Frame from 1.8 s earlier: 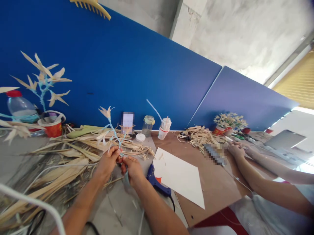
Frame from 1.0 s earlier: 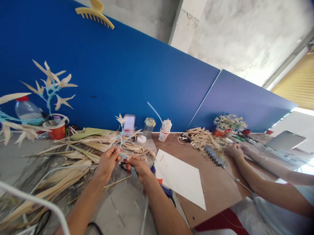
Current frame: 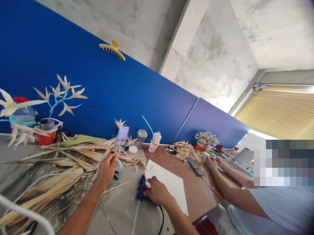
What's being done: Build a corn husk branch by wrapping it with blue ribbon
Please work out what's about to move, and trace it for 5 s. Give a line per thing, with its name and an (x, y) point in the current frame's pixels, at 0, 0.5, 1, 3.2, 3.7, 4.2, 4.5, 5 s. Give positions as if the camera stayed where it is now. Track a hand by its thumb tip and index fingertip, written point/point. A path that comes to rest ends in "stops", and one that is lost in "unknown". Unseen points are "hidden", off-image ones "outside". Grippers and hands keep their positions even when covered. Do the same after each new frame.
corn husk flower branch with blue stem: (120, 142) (120, 143) (119, 141) (118, 143) (118, 143) (118, 143) (118, 143) (126, 148)
blue hot glue gun: (142, 189) (143, 190) (150, 167) (129, 166) (130, 165) (131, 165) stops
left hand: (119, 156)/(119, 158) (117, 157)/(119, 157) (116, 157)/(118, 158) (115, 156)/(117, 157) (116, 156)/(117, 157) (119, 154)/(118, 158) (119, 154)/(118, 158) (117, 155)/(110, 153)
right hand: (146, 194)/(146, 184) (150, 202)/(147, 193) (148, 176)/(144, 172) (127, 172)/(124, 174) unknown

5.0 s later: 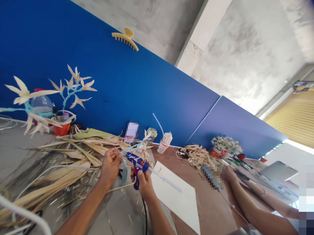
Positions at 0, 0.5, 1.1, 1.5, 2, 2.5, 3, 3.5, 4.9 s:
corn husk flower branch with blue stem: (133, 147) (131, 145) (132, 145) (132, 145) (134, 144) (135, 144) (133, 144) (132, 144) (146, 149)
light blue ribbon: (124, 170) (124, 170) (124, 169) (125, 168) (124, 169) (123, 168) (123, 168) (122, 166) (129, 175)
blue hot glue gun: (138, 163) (139, 164) (139, 164) (141, 163) (141, 163) (143, 162) (142, 162) (142, 161) (138, 187)
left hand: (124, 153)/(117, 150) (124, 152)/(119, 151) (124, 152)/(119, 151) (125, 152)/(120, 152) (126, 153)/(121, 153) (126, 153)/(121, 154) (126, 153)/(122, 156) (125, 153)/(122, 155) (135, 164)/(130, 162)
right hand: (139, 169)/(130, 171) (142, 170)/(131, 170) (140, 170)/(131, 171) (142, 170)/(132, 170) (142, 170)/(132, 169) (146, 168)/(136, 169) (142, 168)/(133, 170) (141, 166)/(135, 169) (138, 153)/(136, 156)

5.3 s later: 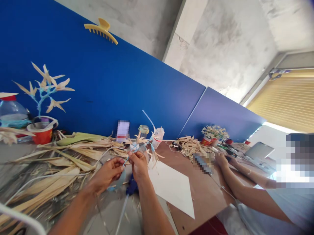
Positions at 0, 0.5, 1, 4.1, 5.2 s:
light blue ribbon: (122, 177) (126, 163) (125, 182) (115, 192) (114, 193)
left hand: (128, 167)/(123, 164) (127, 168)/(125, 166) (133, 169)/(130, 166) (129, 171)/(121, 174) (126, 167)/(121, 173)

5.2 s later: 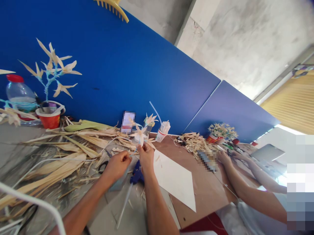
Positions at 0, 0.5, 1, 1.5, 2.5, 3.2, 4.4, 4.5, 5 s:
corn husk flower branch with blue stem: (143, 135) (145, 136) (138, 138) (142, 139) (144, 137) (136, 137) (129, 134) (130, 134) (135, 133)
light blue ribbon: (119, 181) (120, 181) (135, 160) (134, 168) (131, 166) (131, 174) (127, 171) (127, 171) (128, 174)
left hand: (131, 157)/(126, 162) (132, 158)/(127, 163) (137, 164)/(132, 169) (137, 163)/(133, 167) (135, 161)/(135, 160) (135, 160)/(134, 148) (132, 154)/(129, 147) (132, 154)/(129, 148) (134, 158)/(133, 149)
right hand: (138, 144)/(137, 145) (140, 146)/(140, 145) (139, 148)/(139, 144) (140, 146)/(142, 144) (140, 146)/(141, 145) (140, 141)/(136, 140) (133, 143)/(133, 142) (131, 145)/(132, 143) (134, 143)/(135, 143)

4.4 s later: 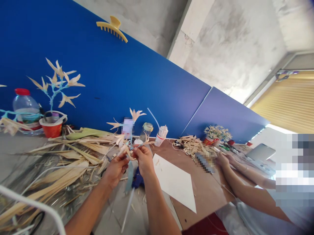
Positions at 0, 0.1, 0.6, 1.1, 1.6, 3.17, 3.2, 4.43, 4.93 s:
corn husk flower branch with blue stem: (130, 139) (131, 139) (136, 138) (149, 146) (144, 142) (143, 144) (143, 144) (151, 151) (149, 148)
light blue ribbon: (130, 175) (130, 175) (131, 178) (126, 179) (129, 184) (130, 180) (130, 180) (130, 174) (131, 174)
left hand: (134, 158)/(131, 152) (134, 158)/(131, 153) (135, 162)/(134, 154) (135, 166)/(136, 157) (138, 169)/(137, 162) (141, 167)/(136, 164) (141, 166)/(136, 164) (137, 161)/(132, 162) (139, 160)/(132, 162)
right hand: (134, 148)/(134, 147) (133, 150)/(133, 148) (136, 147)/(136, 147) (141, 155)/(140, 151) (141, 151)/(143, 151) (138, 157)/(137, 158) (138, 157)/(137, 158) (135, 153)/(137, 159) (138, 153)/(136, 153)

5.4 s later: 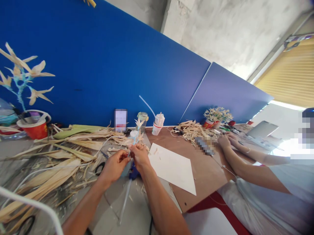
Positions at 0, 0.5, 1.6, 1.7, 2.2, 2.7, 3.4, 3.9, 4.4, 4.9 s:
corn husk flower branch with blue stem: (136, 136) (135, 137) (140, 142) (141, 141) (141, 139) (136, 136) (138, 137) (141, 142) (142, 134) (136, 137)
light blue ribbon: (125, 166) (124, 166) (125, 169) (123, 171) (124, 172) (121, 165) (124, 164) (125, 161) (132, 156) (129, 156)
left hand: (133, 158)/(129, 158) (130, 154)/(124, 156) (131, 155)/(124, 157) (132, 156)/(126, 159) (131, 157)/(127, 162) (126, 152)/(120, 155) (133, 157)/(125, 159) (131, 154)/(125, 159) (134, 159)/(127, 163) (131, 157)/(125, 161)
right hand: (128, 144)/(132, 151) (128, 147)/(129, 146) (127, 147)/(126, 147) (127, 147)/(127, 148) (129, 145)/(134, 151) (138, 137)/(131, 143) (128, 148)/(130, 149) (131, 144)/(131, 150) (137, 141)/(138, 146) (138, 138)/(135, 144)

